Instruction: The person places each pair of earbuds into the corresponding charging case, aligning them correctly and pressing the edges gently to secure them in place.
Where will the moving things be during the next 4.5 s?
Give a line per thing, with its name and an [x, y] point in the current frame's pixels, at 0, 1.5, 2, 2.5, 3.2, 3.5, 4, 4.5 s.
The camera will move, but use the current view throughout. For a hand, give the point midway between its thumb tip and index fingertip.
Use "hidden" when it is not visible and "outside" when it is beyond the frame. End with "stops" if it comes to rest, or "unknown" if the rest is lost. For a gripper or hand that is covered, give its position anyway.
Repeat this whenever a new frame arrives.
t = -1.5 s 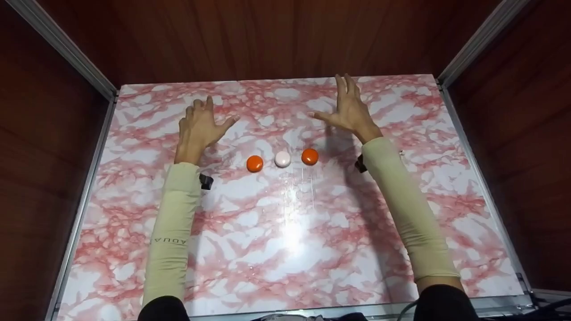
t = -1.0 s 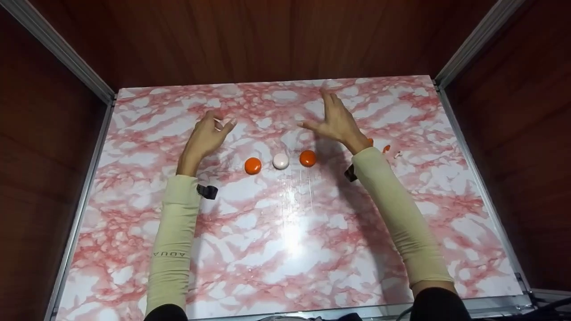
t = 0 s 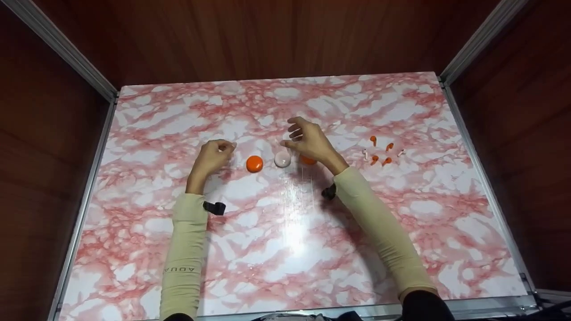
round orange charging case: [254, 164] [253, 164] [254, 158] [261, 152] [276, 147] [285, 146] [292, 145] [292, 148]
left hand: [240, 143] [253, 158] [255, 155] [264, 149] [280, 145] [291, 146] [298, 145] [299, 147]
right hand: [288, 130] [262, 160] [264, 155] [273, 149] [288, 145] [296, 146] [302, 145] [299, 141]

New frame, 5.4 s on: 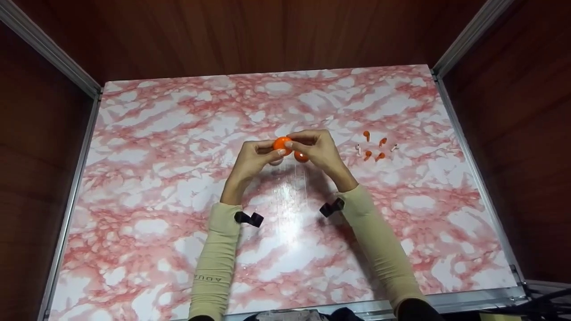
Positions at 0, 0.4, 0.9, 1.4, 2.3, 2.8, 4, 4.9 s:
right hand: [289, 137] [288, 137] [291, 135] [296, 133] [296, 133] [301, 132] [348, 141] [377, 154]

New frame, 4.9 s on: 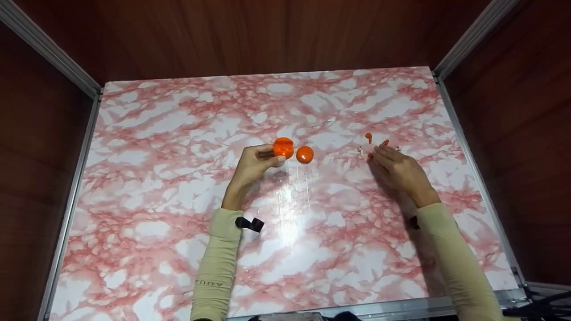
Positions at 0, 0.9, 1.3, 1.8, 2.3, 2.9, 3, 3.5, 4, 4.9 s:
round orange charging case: [283, 148] [284, 148] [285, 149] [285, 149] [285, 149] [286, 149] [286, 149] [289, 150] [291, 150] [295, 149]
orange earbud: hidden hidden hidden hidden hidden hidden hidden [345, 147] [326, 145] [313, 144]
left hand: [289, 151] [289, 152] [290, 152] [291, 152] [291, 152] [292, 152] [292, 152] [294, 153] [296, 152] [300, 152]
right hand: [380, 156] [387, 162] [385, 162] [386, 159] [385, 156] [369, 152] [366, 151] [349, 145] [330, 143] [314, 142]

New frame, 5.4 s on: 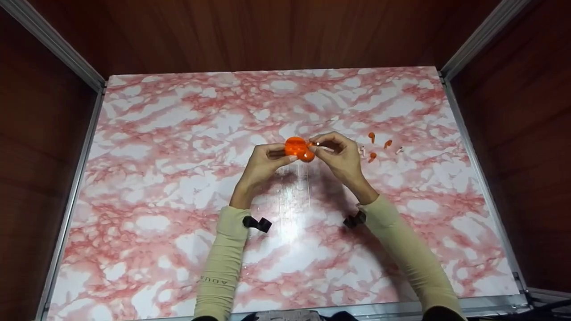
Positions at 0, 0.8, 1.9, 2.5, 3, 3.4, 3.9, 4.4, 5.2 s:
orange earbud: [314, 144] [315, 137] [308, 136] [306, 139] [303, 142] [305, 140] hidden hidden hidden
right hand: [317, 142] [315, 136] [315, 132] [311, 134] [309, 137] [311, 137] [306, 147] [307, 146] [335, 136]

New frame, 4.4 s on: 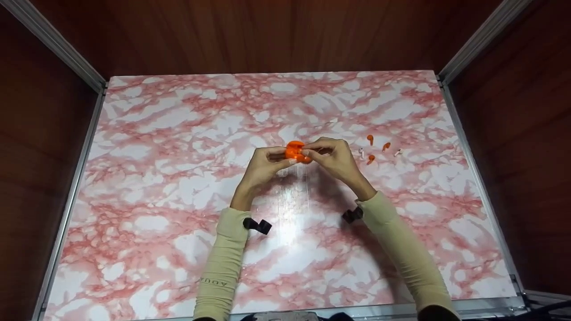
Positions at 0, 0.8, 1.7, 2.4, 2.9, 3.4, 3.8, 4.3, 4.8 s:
orange earbud: [370, 159] [370, 159] [370, 159] hidden hidden hidden hidden hidden [338, 148]
right hand: [306, 148] [334, 138] [365, 147] [373, 159] [379, 160] [375, 160] [375, 157] [361, 155] [343, 146]

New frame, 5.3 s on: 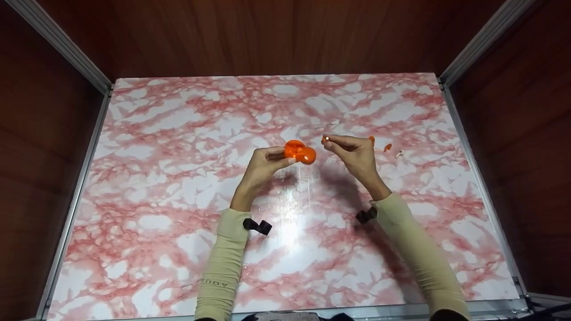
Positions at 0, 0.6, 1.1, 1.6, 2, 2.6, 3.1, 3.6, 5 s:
orange earbud: [325, 140] [320, 140] [319, 134] [316, 136] [318, 133] [322, 132] [315, 132] [304, 141] hidden
right hand: [331, 138] [325, 139] [323, 133] [323, 132] [323, 130] [329, 123] [325, 124] [312, 132] [303, 149]

